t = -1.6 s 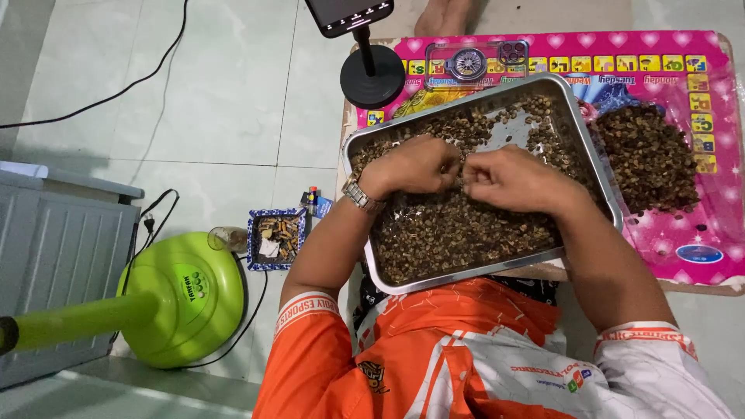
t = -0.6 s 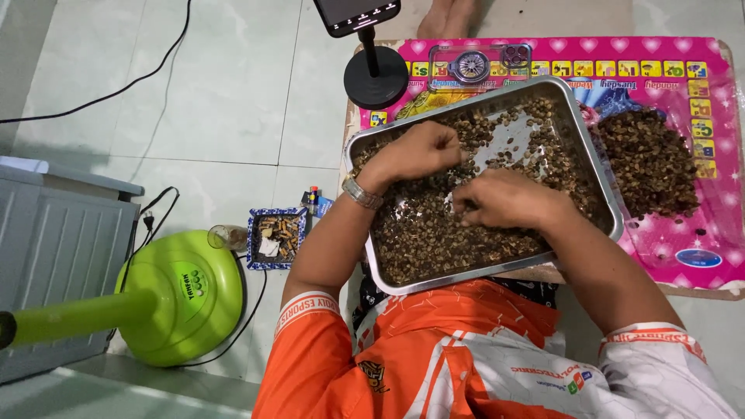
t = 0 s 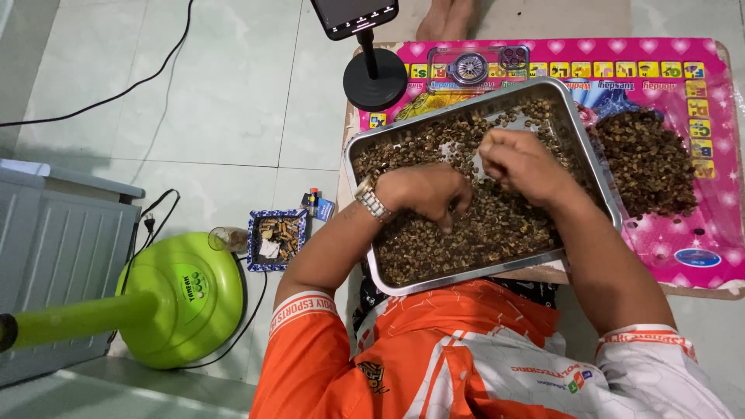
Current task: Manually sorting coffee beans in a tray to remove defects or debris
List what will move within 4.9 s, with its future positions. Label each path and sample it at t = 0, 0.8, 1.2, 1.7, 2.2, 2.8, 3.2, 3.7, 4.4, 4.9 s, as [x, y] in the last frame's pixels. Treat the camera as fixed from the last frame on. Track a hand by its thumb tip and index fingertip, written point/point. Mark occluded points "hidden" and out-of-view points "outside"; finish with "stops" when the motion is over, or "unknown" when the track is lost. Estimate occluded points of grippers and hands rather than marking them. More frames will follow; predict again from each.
left hand: [447, 234]/[453, 218] [478, 162]/[480, 156] [468, 159]/[470, 156] [445, 245]/[446, 231] [485, 176]/[484, 173] [467, 224]/[462, 202] [452, 234]/[456, 229] [495, 183]/[495, 165] [465, 251]/[469, 231] [486, 168]/[486, 158]
right hand: [486, 148]/[487, 163] [492, 129]/[493, 184] [486, 135]/[503, 167] [477, 161]/[481, 164] [493, 130]/[486, 176] [481, 148]/[495, 171] [476, 155]/[491, 175] [494, 124]/[495, 171] [483, 135]/[509, 175] [494, 124]/[489, 167]

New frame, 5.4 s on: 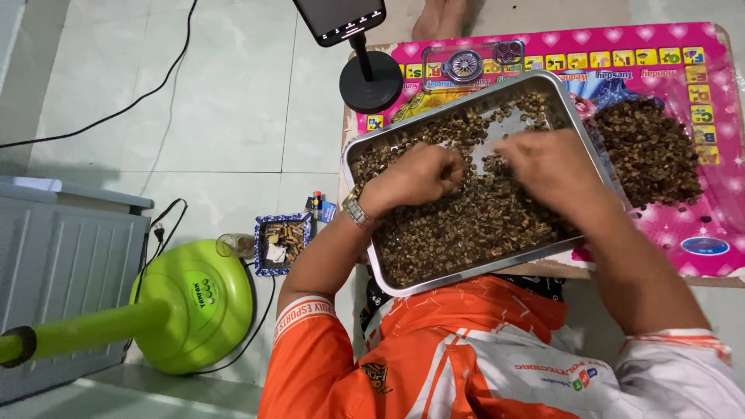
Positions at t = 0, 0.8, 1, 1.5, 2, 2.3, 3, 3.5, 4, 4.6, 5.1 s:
left hand: [452, 190]/[455, 184] [451, 202]/[463, 189] [450, 213]/[461, 189] [448, 219]/[450, 210] [456, 181]/[464, 180] [454, 180]/[459, 180] [453, 171]/[460, 169] [456, 183]/[462, 178] [460, 215]/[463, 211] [459, 144]/[463, 142] [456, 185]/[453, 173]
right hand: [501, 142]/[513, 172] [530, 173]/[543, 152] [523, 192]/[550, 181] [485, 219]/[480, 201] [491, 177]/[484, 168] [481, 165]/[477, 163] [477, 167]/[478, 165] [496, 150]/[479, 153] [500, 149]/[475, 145] [481, 161]/[473, 158] [480, 190]/[478, 179]

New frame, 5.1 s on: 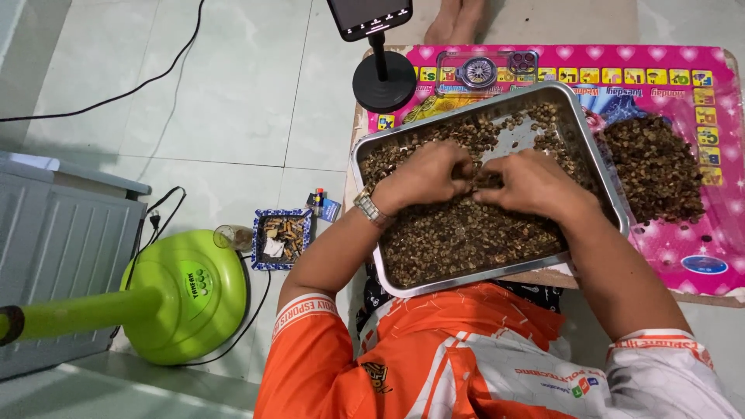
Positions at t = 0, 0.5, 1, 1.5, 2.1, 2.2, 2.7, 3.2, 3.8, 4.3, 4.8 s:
left hand: [464, 189]/[462, 177] [462, 194]/[468, 189] [480, 163]/[484, 160] [480, 168]/[480, 163] [469, 178]/[470, 172] [471, 193]/[469, 178] [463, 211]/[461, 200] [478, 171]/[482, 165] [491, 178]/[494, 170] [490, 173]/[484, 162] [487, 171]/[477, 165]
right hand: [487, 195]/[485, 184] [487, 179]/[492, 180] [497, 144]/[490, 172] [511, 151]/[537, 188] [658, 134]/[661, 125] [609, 157]/[610, 141] [495, 237]/[493, 216] [498, 177]/[497, 178] [493, 174]/[475, 171] [533, 150]/[540, 182] [656, 135]/[661, 130]

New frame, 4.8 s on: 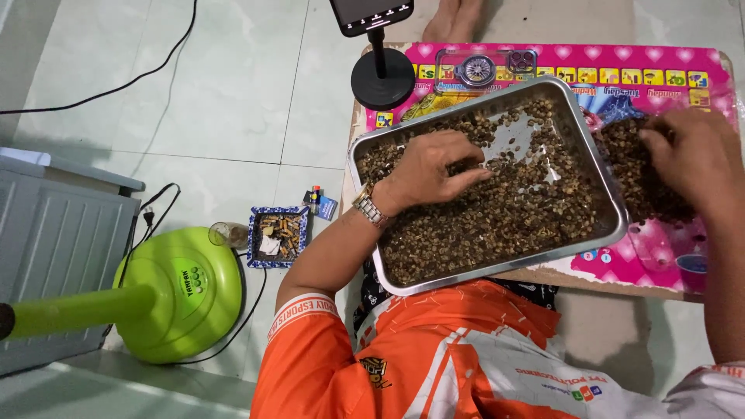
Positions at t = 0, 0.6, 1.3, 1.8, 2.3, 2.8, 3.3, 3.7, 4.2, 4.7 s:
left hand: [488, 171]/[478, 164] [464, 207]/[458, 194] [466, 176]/[464, 178] [466, 164]/[455, 165] [457, 167]/[475, 168] [451, 191]/[461, 186] [455, 185]/[458, 182] [454, 201]/[454, 200] [454, 201]/[452, 196] [457, 202]/[447, 204]
right hand: [652, 137]/[657, 133] [492, 213]/[507, 189] [490, 190]/[487, 181] [494, 168]/[497, 166] [499, 157]/[498, 158] [489, 184]/[480, 173] [484, 185]/[483, 179] [472, 210]/[474, 194] [482, 189]/[476, 187] [479, 212]/[473, 199]

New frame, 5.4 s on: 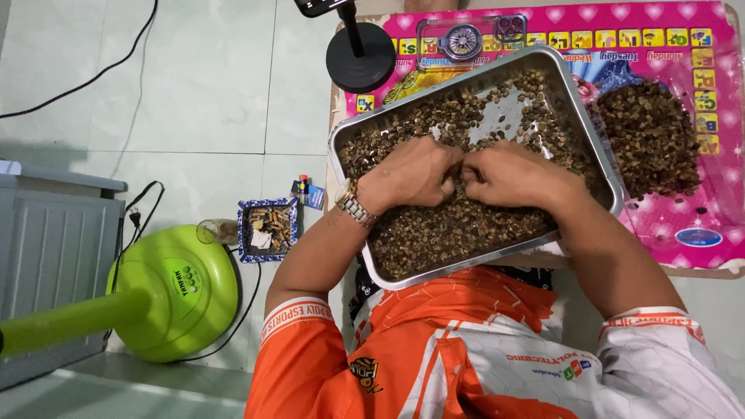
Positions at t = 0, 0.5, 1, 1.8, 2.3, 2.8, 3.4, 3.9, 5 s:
left hand: [449, 174]/[442, 179] [443, 188]/[435, 188] [446, 182]/[441, 184] [441, 183]/[439, 176] [453, 153]/[455, 150] [456, 169]/[457, 164] [437, 169]/[438, 168] [443, 150]/[449, 151] [437, 159]/[443, 164]
right hand: [473, 183]/[471, 178] [482, 154]/[483, 160] [480, 163]/[476, 162] [477, 169]/[472, 165] [475, 168]/[481, 175] [500, 153]/[498, 141] [475, 173]/[469, 167] [481, 161]/[471, 162] [476, 155]/[470, 161]

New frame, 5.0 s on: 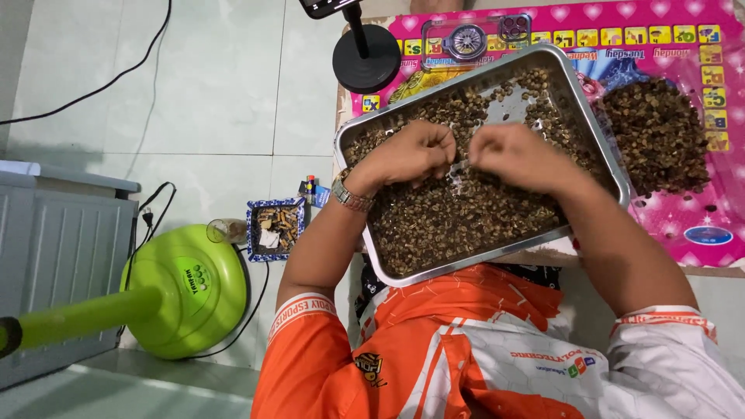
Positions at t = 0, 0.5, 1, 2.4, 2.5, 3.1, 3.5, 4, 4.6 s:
metal tray of coffee beans: [478, 165] [478, 165] [478, 165] [477, 167] [478, 170] [481, 182] stops
left hand: [442, 159]/[448, 164] [439, 169]/[440, 160] [443, 166]/[451, 171] [435, 91]/[431, 90] [435, 95]/[432, 94] [460, 149]/[464, 149] [455, 180]/[461, 181] [446, 153]/[459, 153] [445, 176]/[447, 170]
right hand: [481, 155]/[475, 161] [467, 166]/[461, 161] [470, 185]/[467, 180] [478, 149]/[505, 167] [482, 150]/[514, 166] [489, 144]/[505, 162] [484, 162]/[481, 156] [476, 179]/[477, 175] [473, 172]/[473, 173]

